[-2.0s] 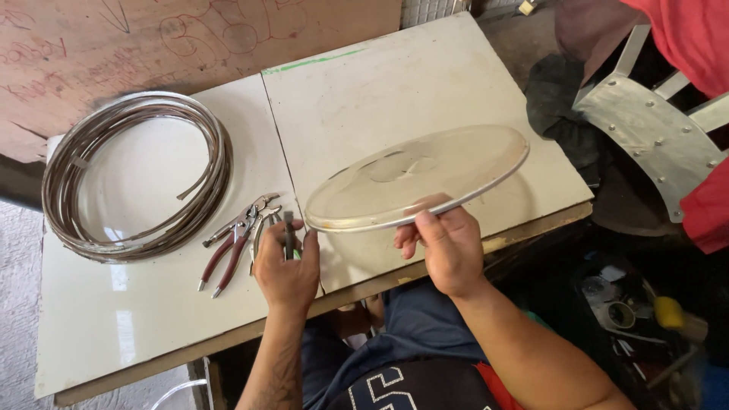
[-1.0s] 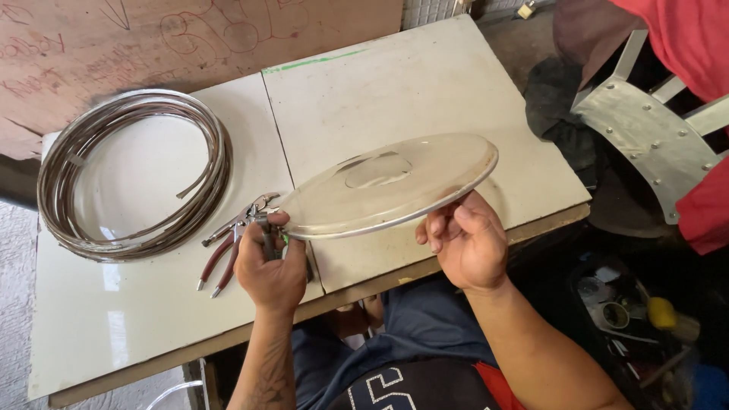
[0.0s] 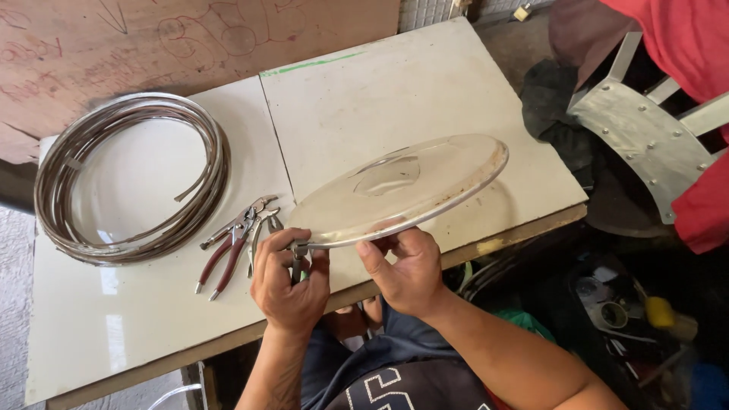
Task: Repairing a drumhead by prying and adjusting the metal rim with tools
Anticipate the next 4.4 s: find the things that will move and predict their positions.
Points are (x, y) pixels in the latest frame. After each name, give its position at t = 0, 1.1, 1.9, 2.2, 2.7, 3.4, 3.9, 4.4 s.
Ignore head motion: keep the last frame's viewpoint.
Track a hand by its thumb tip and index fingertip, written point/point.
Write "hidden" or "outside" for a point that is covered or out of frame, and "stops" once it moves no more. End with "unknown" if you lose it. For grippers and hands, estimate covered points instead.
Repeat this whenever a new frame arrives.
clear torn drumhead with metal rim: (398, 190) (367, 193) (352, 206) (364, 208) (373, 207) (355, 229) (362, 230) (399, 215)
grey metal end-cutting nippers: (297, 262) (237, 261) (218, 247) (235, 243) (230, 259) (209, 267) (222, 258) (265, 246)
left hand: (317, 240)/(307, 271) (271, 237)/(255, 258) (250, 238)/(240, 254) (263, 239)/(256, 248) (261, 247)/(248, 258) (241, 253)/(232, 269) (254, 246)/(241, 262) (288, 248)/(283, 263)
right hand: (363, 244)/(369, 242) (463, 197)/(476, 193) (447, 170)/(456, 165) (457, 177)/(473, 175) (470, 190)/(477, 190) (458, 213)/(477, 199) (453, 216)/(471, 206) (491, 219)/(509, 212)

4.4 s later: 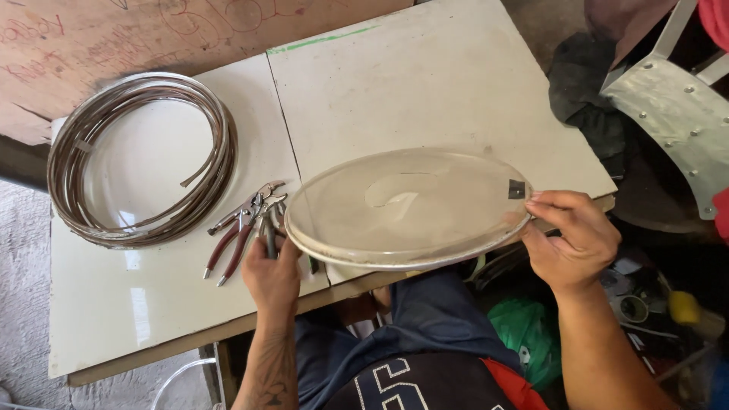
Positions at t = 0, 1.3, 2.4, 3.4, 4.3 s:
clear torn drumhead with metal rim: (408, 207) (382, 180) (411, 180) (396, 188) (436, 116)
grey metal end-cutting nippers: (269, 236) (300, 245) (323, 251) (336, 261) (390, 290)
left hand: (293, 238)/(287, 253) (316, 243)/(315, 250) (351, 255)/(347, 263) (365, 264)/(354, 274) (388, 313)/(410, 296)
right hand: (507, 214)/(527, 207) (433, 203)/(448, 213) (460, 195)/(467, 215) (460, 200)/(457, 208) (518, 159)/(523, 171)

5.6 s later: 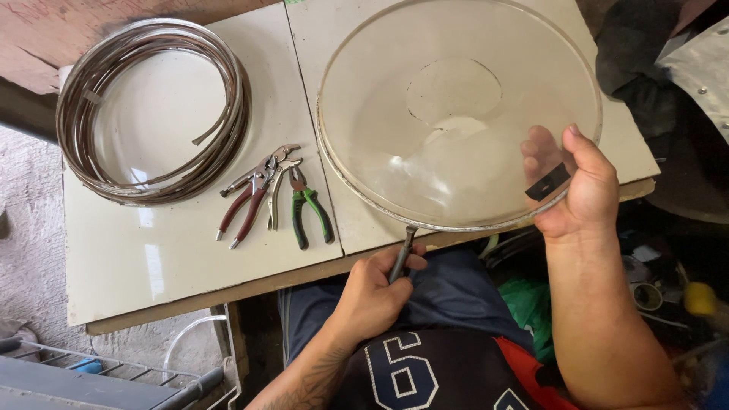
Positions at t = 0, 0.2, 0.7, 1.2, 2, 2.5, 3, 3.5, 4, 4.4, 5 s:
clear torn drumhead with metal rim: (458, 110) (456, 112) (476, 92) (484, 82) (484, 78) (486, 83) stops
left hand: (402, 283)/(424, 267) (401, 284)/(423, 268) (403, 289)/(427, 263) (404, 281)/(423, 261) (401, 272)/(417, 258) (401, 269)/(410, 275) (406, 272)/(420, 264) (407, 268)/(417, 270) (409, 265)/(416, 272) (407, 265)/(422, 262) (413, 248)/(397, 269)
right hand: (568, 129)/(563, 138) (564, 130)/(563, 139) (567, 129)/(569, 145) (566, 140)/(573, 157) (555, 155)/(556, 170) (551, 162)/(548, 173) (561, 157)/(561, 171) (559, 167)/(550, 183) (554, 169)/(534, 181) (562, 160)/(552, 174) (552, 164)/(549, 177)

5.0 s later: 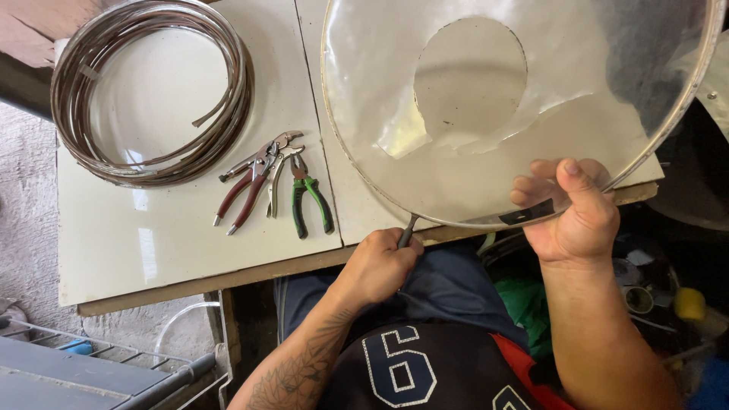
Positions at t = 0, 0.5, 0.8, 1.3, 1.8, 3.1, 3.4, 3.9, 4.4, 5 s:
clear torn drumhead with metal rim: (508, 77) (507, 78) (510, 76) (508, 75) (498, 78) (508, 71) (515, 70) (496, 80) (441, 133) (429, 112)
grey metal end-cutting nippers: (407, 236) (408, 236) (408, 233) (406, 231) (400, 229) (410, 231) (412, 231) (408, 234) (395, 231) (400, 211)
left hand: (417, 243)/(400, 263) (417, 250)/(407, 263) (419, 243)/(401, 260) (417, 239)/(399, 257) (419, 238)/(390, 252) (416, 239)/(405, 258) (418, 239)/(406, 257) (412, 242)/(404, 258) (401, 246)/(397, 256) (407, 226)/(404, 234)
right hand: (565, 163)/(561, 177) (566, 159)/(560, 174) (566, 162)/(562, 174) (560, 161)/(550, 171) (543, 168)/(536, 177) (575, 155)/(574, 170) (584, 159)/(578, 175) (557, 159)/(554, 167) (505, 156)/(506, 173) (445, 166)/(447, 151)

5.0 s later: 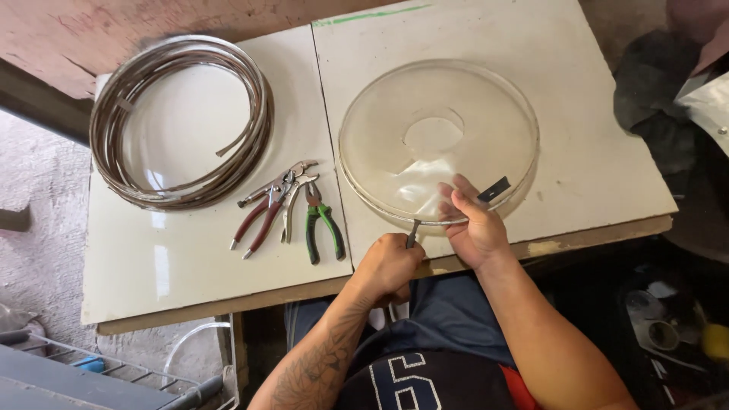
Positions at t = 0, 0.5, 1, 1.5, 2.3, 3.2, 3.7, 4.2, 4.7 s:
clear torn drumhead with metal rim: (440, 141) (534, 46) (545, 45) (550, 55) (564, 59) (561, 67) (556, 72) (556, 66) (567, 61)
grey metal end-cutting nippers: (411, 237) (428, 229) (432, 239) (436, 243) (446, 243) (442, 245) (441, 244) (445, 242) (449, 244)
left hand: (417, 252)/(415, 259) (425, 257)/(441, 230) (432, 269)/(448, 245) (435, 271)/(440, 274) (453, 269)/(453, 269) (445, 274)/(437, 283) (438, 268)/(437, 281) (445, 265)/(441, 276) (449, 275)/(449, 278)
right hand: (455, 193)/(457, 179) (511, 192)/(522, 165) (531, 197)/(544, 170) (532, 207)/(542, 180) (550, 207)/(566, 173) (548, 217)/(562, 193) (542, 217)/(553, 194) (545, 205)/(559, 183) (558, 202)/(569, 176)

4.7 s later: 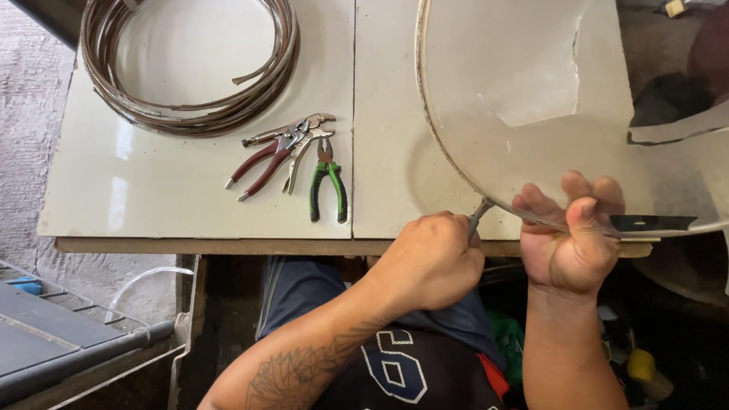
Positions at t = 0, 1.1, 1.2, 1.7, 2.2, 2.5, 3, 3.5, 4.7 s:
clear torn drumhead with metal rim: (636, 66) (631, 65) (631, 65) (587, 66) (562, 72) (561, 72) (622, 68) (655, 75) (671, 83)
grey metal end-cutting nippers: (474, 222) (469, 228) (470, 230) (464, 246) (465, 245) (466, 244) (473, 244) (489, 249) (493, 247)
left hand: (470, 252)/(464, 256) (461, 262)/(453, 261) (463, 263)/(452, 263) (455, 279)/(464, 268) (456, 277)/(461, 270) (457, 278)/(468, 266) (463, 282)/(477, 258) (476, 292)/(490, 267) (480, 285)/(487, 279)
right hand: (584, 204)/(601, 181) (578, 210)/(599, 190) (582, 210)/(602, 188) (625, 171)/(622, 139) (618, 162)/(607, 134) (616, 163)/(609, 137) (632, 194)/(648, 153) (652, 221)/(678, 180) (653, 238)/(683, 214)

